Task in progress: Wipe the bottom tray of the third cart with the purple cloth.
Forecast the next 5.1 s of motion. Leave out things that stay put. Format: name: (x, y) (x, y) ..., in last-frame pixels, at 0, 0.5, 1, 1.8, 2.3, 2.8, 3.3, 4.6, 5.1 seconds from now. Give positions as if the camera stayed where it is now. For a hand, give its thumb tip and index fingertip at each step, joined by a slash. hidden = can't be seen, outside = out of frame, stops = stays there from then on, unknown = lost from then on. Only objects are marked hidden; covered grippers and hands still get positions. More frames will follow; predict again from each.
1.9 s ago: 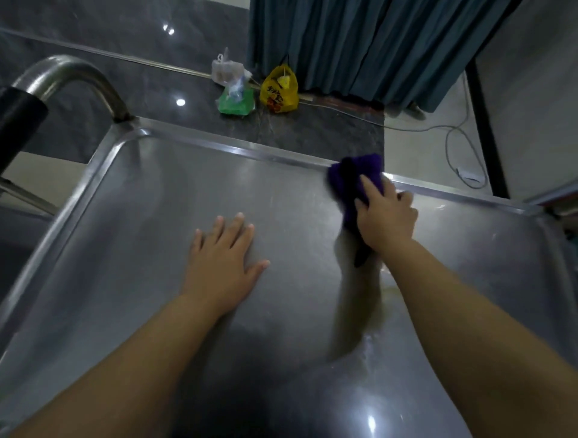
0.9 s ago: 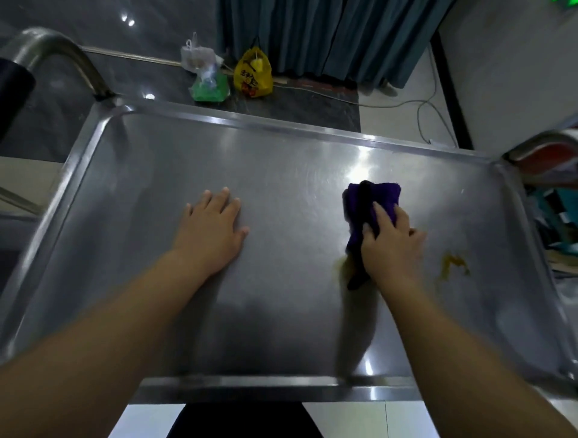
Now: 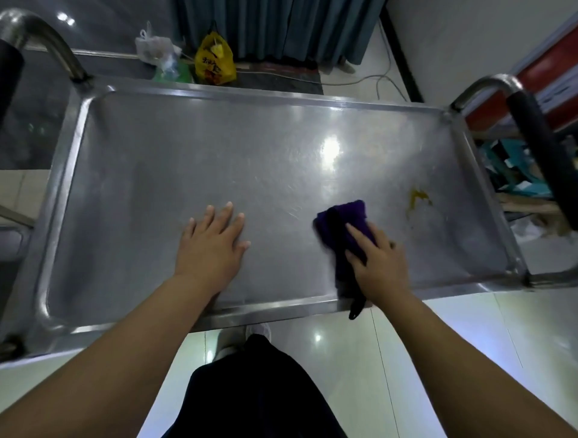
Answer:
purple and dark grey cloth: (344, 235) (364, 261) (378, 266) (352, 212) (340, 181) (342, 149) (348, 124) (411, 136) (409, 184)
left hand: (245, 239)/(239, 212) (245, 238)/(240, 211) (252, 259)/(251, 236) (306, 213)/(290, 189) (310, 204)/(294, 199) (309, 190)/(295, 198) (341, 166)/(321, 149) (372, 170)/(358, 152) (371, 171)/(358, 153)
right hand: (349, 249)/(349, 222) (363, 271)/(371, 245) (383, 279)/(388, 253) (360, 230)/(352, 205) (349, 196)/(338, 175) (355, 158)/(343, 140) (358, 132)/(351, 113) (412, 149)/(411, 128) (416, 203)/(409, 181)

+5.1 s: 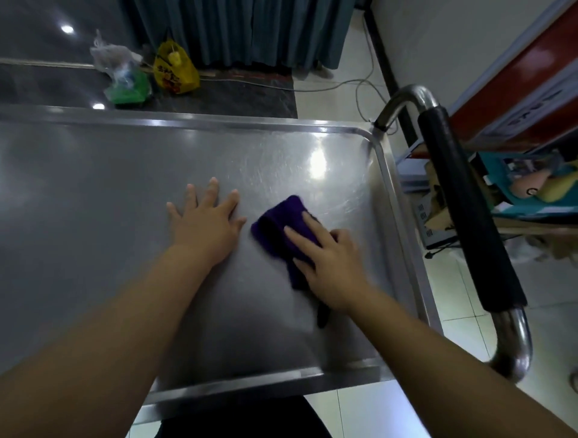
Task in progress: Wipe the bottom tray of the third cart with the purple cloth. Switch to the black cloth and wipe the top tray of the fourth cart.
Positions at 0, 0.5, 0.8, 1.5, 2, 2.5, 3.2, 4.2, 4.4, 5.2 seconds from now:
purple and dark grey cloth: (286, 233) (309, 269) (365, 276) (390, 298) (359, 362) outside outside hidden hidden hidden
left hand: (243, 214)/(234, 188) (256, 301)/(248, 264) (256, 296)/(250, 260) (242, 367)/(240, 327) (199, 425)/(199, 391) outside outside unknown
right hand: (294, 258)/(286, 228) (317, 295)/(311, 261) (356, 290)/(366, 257) (379, 314)/(396, 283) (350, 384)/(366, 346) outside unknown

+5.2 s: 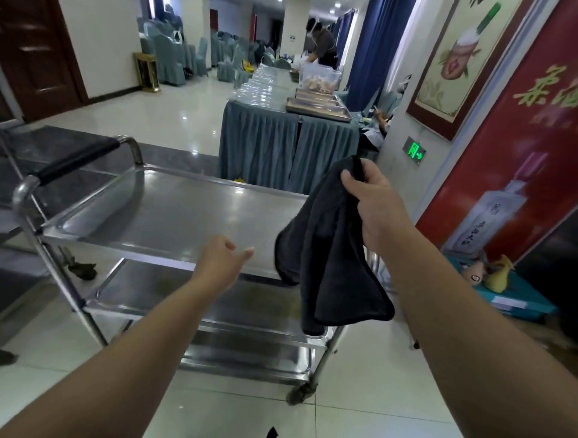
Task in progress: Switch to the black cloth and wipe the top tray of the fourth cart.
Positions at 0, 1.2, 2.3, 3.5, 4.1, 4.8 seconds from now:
purple and dark grey cloth: (332, 257) (274, 310) (161, 323) (101, 346) (111, 348) (130, 284)
left hand: (250, 251)/(240, 253) (201, 273)/(203, 268) (149, 278)/(142, 292) (72, 330)/(79, 299) (95, 331)/(100, 317) (76, 303)/(54, 290)
right hand: (339, 172)/(336, 168) (348, 260)/(346, 267) (188, 291)/(199, 290) (132, 311)/(181, 288) (127, 348)/(136, 342) (127, 297)/(138, 284)

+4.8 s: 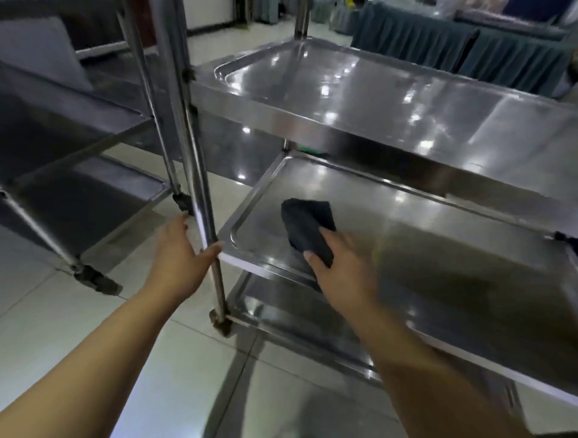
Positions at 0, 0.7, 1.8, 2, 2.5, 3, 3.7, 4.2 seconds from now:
purple and dark grey cloth: (308, 228) (231, 243) (238, 225) (316, 210) (316, 246) (321, 248) (370, 234) (383, 266)
left hand: (223, 244)/(190, 213) (212, 222)/(197, 198) (211, 228)/(193, 204) (210, 227)/(194, 205) (258, 255)/(256, 242) (265, 258)/(262, 261) (274, 253)/(266, 257) (299, 258)/(296, 257)
right hand: (306, 251)/(317, 230) (223, 245)/(222, 224) (224, 220)/(220, 206) (309, 210)/(314, 200) (314, 247)/(313, 230) (320, 253)/(317, 234) (359, 236)/(363, 224) (373, 267)/(380, 249)

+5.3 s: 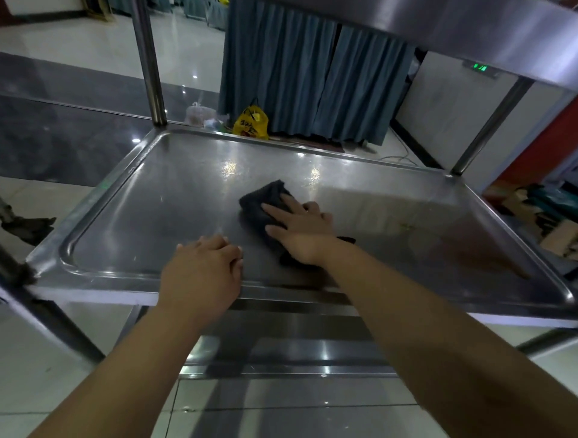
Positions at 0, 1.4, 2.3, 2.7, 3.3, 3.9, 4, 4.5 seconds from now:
purple and dark grey cloth: (273, 215) (376, 278) (431, 216) (419, 204) (439, 234) (494, 274) (523, 269) (523, 278)
left hand: (234, 265)/(236, 264) (299, 268)/(286, 263) (370, 273)/(345, 267) (367, 273)/(345, 264) (424, 266)/(408, 257) (423, 265)/(402, 263) stops
right hand: (270, 225)/(263, 203) (376, 290)/(369, 260) (418, 219)/(417, 205) (414, 209)/(411, 194) (438, 239)/(428, 218) (496, 287)/(482, 260) (519, 274)/(510, 253) (519, 281)/(504, 265)

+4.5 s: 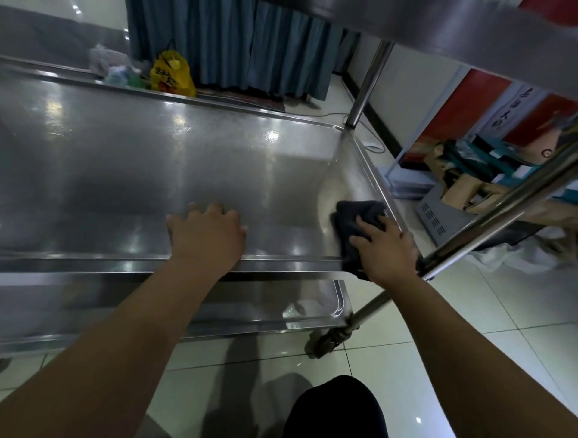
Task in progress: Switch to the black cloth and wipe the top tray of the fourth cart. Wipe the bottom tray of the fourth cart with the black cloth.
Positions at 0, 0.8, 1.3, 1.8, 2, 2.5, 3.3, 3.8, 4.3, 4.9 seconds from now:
purple and dark grey cloth: (359, 232) (339, 178) (340, 196) (316, 237) (271, 241) (240, 257) hidden hidden outside outside
left hand: (242, 224)/(230, 222) (276, 223)/(260, 206) (271, 224)/(262, 203) (232, 236)/(215, 240) (197, 252)/(191, 243) (101, 282)/(115, 249) unknown
right hand: (352, 235)/(347, 219) (337, 192)/(333, 173) (330, 201)/(339, 179) (306, 246)/(314, 220) (247, 272)/(268, 228) (261, 280)/(237, 249) unknown

